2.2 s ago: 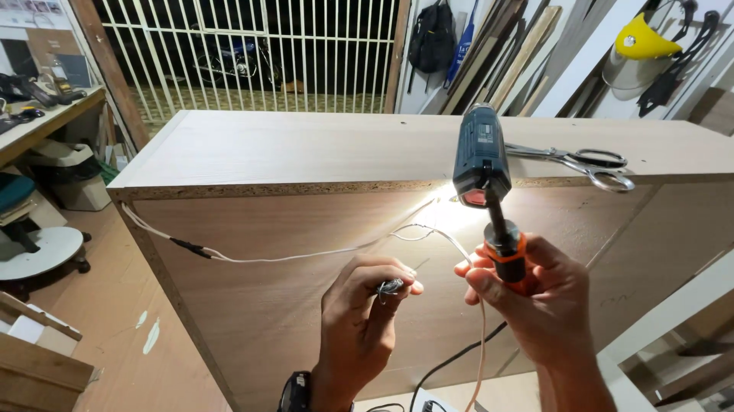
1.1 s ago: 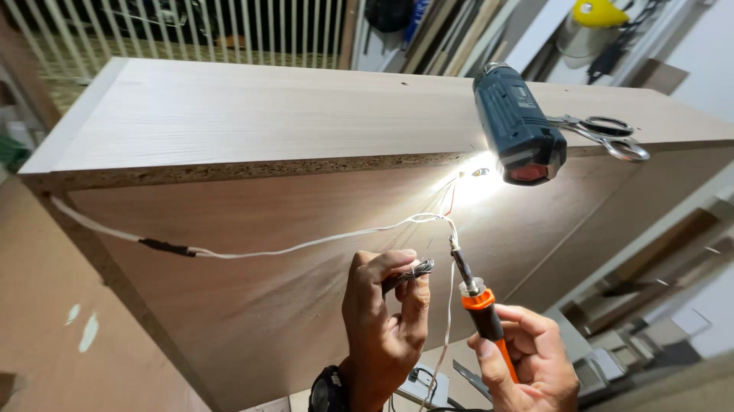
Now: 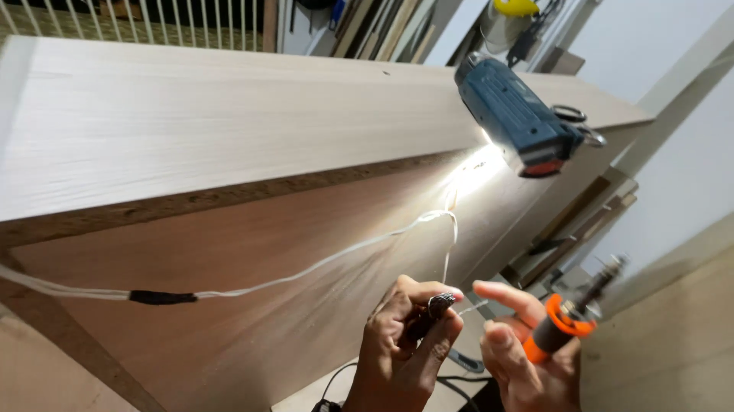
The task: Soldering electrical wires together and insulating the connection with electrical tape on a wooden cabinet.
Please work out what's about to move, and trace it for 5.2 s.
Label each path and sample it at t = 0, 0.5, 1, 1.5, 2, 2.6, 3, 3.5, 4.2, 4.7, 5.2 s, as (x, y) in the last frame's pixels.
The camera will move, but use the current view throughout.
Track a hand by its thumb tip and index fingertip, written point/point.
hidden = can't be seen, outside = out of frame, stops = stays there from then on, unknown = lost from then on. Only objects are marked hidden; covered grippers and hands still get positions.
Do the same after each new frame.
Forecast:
orange and black soldering iron: (567, 317) (520, 316) (514, 315) (545, 308) (478, 310) (466, 283) (465, 280) (469, 282) (472, 284) (471, 290) (467, 296)
coil of solder wire: (438, 306) (417, 321) (393, 331) (392, 352) (387, 321) (413, 316) (419, 313) (427, 314) (428, 322) (428, 320) (426, 327)
left hand: (459, 318)/(458, 301) (424, 345)/(431, 322) (408, 348)/(426, 331) (414, 346)/(412, 356) (416, 294)/(400, 313) (436, 283)/(415, 297) (437, 281)/(419, 293) (445, 286)/(429, 299) (443, 286)/(428, 303) stops
right hand: (498, 327)/(482, 285) (471, 332)/(462, 337) (468, 332)/(459, 337) (496, 318)/(483, 318) (478, 351)/(472, 320) (466, 320)/(465, 300) (464, 318)/(464, 298) (468, 320)/(470, 300) (468, 314)/(475, 291) (467, 327)/(475, 300) (474, 330)/(474, 304)

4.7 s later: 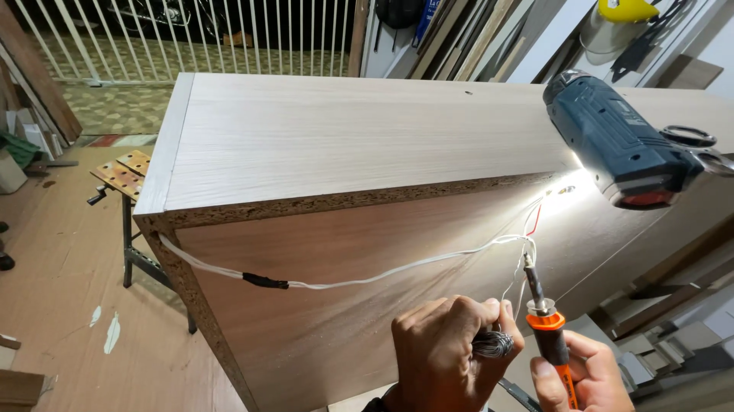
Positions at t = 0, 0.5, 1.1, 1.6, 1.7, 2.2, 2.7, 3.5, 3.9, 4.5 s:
orange and black soldering iron: (546, 323) (540, 329) (547, 317) (545, 309) (545, 312) (547, 310) (547, 306) stops
coil of solder wire: (492, 343) (490, 350) (493, 343) (492, 338) (488, 341) (495, 344) (499, 333) (504, 333) stops
left hand: (510, 307)/(496, 325) (510, 312)/(496, 329) (513, 309)/(494, 326) (510, 307)/(484, 324) (505, 308)/(481, 326) (505, 308)/(484, 331) (513, 308)/(493, 318) (516, 326)/(494, 316) (513, 318)/(492, 316) (503, 312)/(492, 310)
right hand: (538, 362)/(550, 335) (546, 367)/(548, 339) (550, 356)/(552, 333) (546, 348)/(552, 328) (547, 350)/(553, 330) (547, 347)/(555, 329) (548, 343)/(556, 325) (540, 344)/(553, 327) stops

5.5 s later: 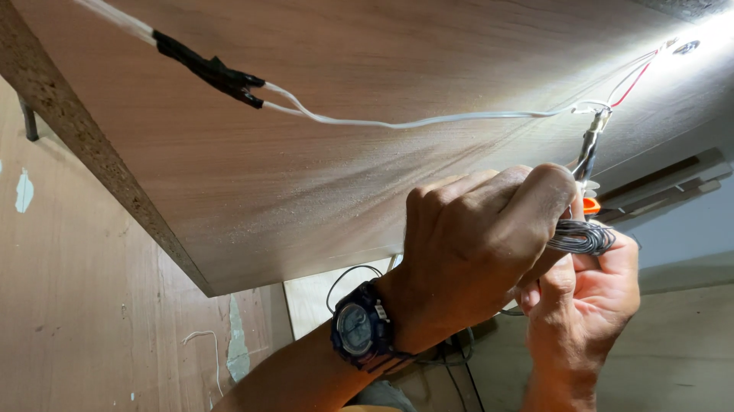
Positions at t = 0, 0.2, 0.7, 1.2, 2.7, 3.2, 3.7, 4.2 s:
orange and black soldering iron: (588, 206) (586, 206) (585, 205) (581, 200) (576, 187) stops
coil of solder wire: (580, 237) (576, 231) (572, 228) (570, 221) (569, 204) (569, 196) stops
left hand: (574, 198)/(543, 216) (568, 198)/(543, 206) (550, 202)/(538, 203) (546, 193)/(543, 187) (539, 200)/(541, 174) (543, 171)/(541, 165) (539, 169)/(536, 166) (533, 172)/(538, 163)
right hand: (557, 239)/(572, 240) (555, 240)/(574, 239) (555, 239)/(571, 234) (556, 241)/(560, 223) (555, 244)/(571, 236) (552, 241)/(561, 225) (549, 238)/(566, 227) (547, 239)/(569, 230)

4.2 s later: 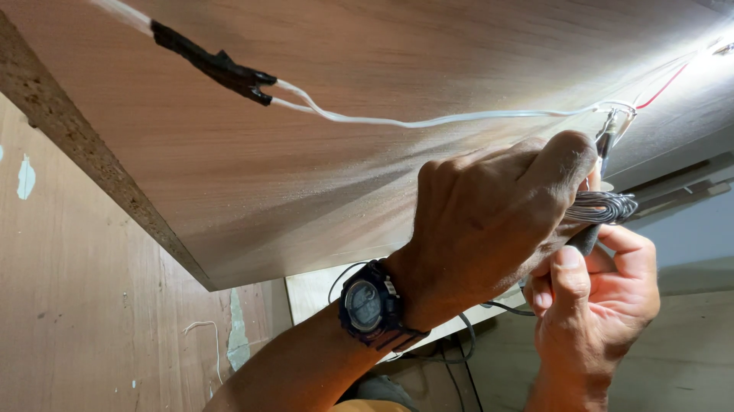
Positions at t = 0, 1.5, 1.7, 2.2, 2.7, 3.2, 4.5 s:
orange and black soldering iron: (599, 190) (596, 217) (592, 220) (592, 228) (589, 231) stops
left hand: (563, 181)/(572, 173) (577, 173)/(574, 167) (574, 161)/(568, 174) (578, 165)/(579, 184) (576, 174)/(582, 174) (573, 171)/(583, 167) (572, 162)/(571, 187)
right hand: (568, 248)/(591, 239) (565, 247)/(581, 233) (561, 250)/(573, 236) (568, 246)/(586, 235) (564, 244)/(586, 244) stops

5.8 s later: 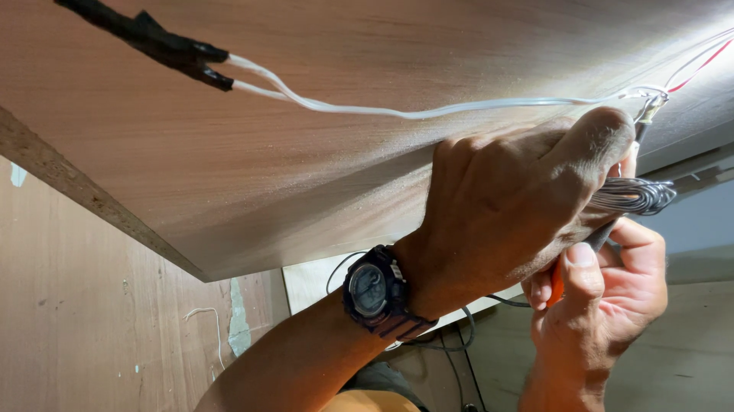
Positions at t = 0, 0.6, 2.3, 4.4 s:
orange and black soldering iron: (604, 227) (621, 213) (614, 209) (668, 210)
coil of solder wire: (633, 196) (640, 188) (626, 184) (342, 327)
left hand: (602, 170)/(601, 162) (616, 166)/(598, 159) (632, 184)/(603, 148) (391, 295)/(389, 278)
right hand: (579, 249)/(593, 230) (581, 249)/(593, 229) (576, 245)/(592, 232) (607, 193)/(627, 188)

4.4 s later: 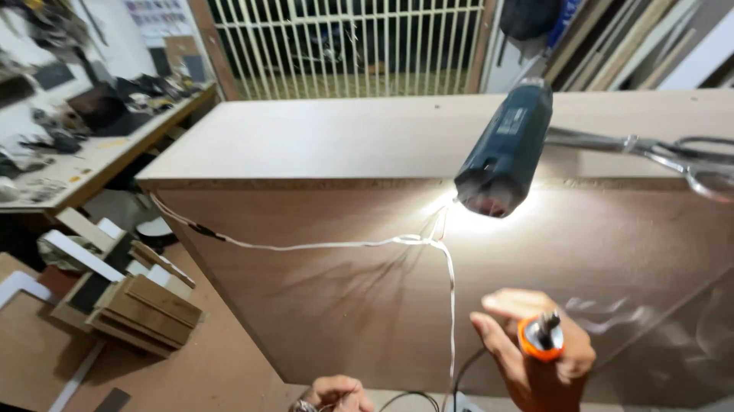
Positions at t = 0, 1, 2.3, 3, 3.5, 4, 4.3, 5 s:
orange and black soldering iron: (540, 338) (492, 333) (507, 303) (503, 290) (500, 295) (506, 319) (541, 385) outside
coil of solder wire: (304, 406) (329, 299) (361, 299) (378, 297) (372, 292) (340, 378) (328, 410) outside
white two-strand electrical wire: (396, 239) (380, 251) (395, 255) (395, 250) (391, 250) (391, 242) stops
left hand: (354, 398)/(355, 381) (359, 282)/(372, 267) (407, 268)/(415, 272) (431, 271)/(424, 261) (422, 265)/(422, 260) unknown
right hand: (475, 314)/(489, 311) (438, 294)/(452, 294) (474, 285)/(476, 287) (457, 287)/(460, 285) (455, 293)/(459, 288) (473, 319)/(474, 305) (523, 400)/(536, 378) outside

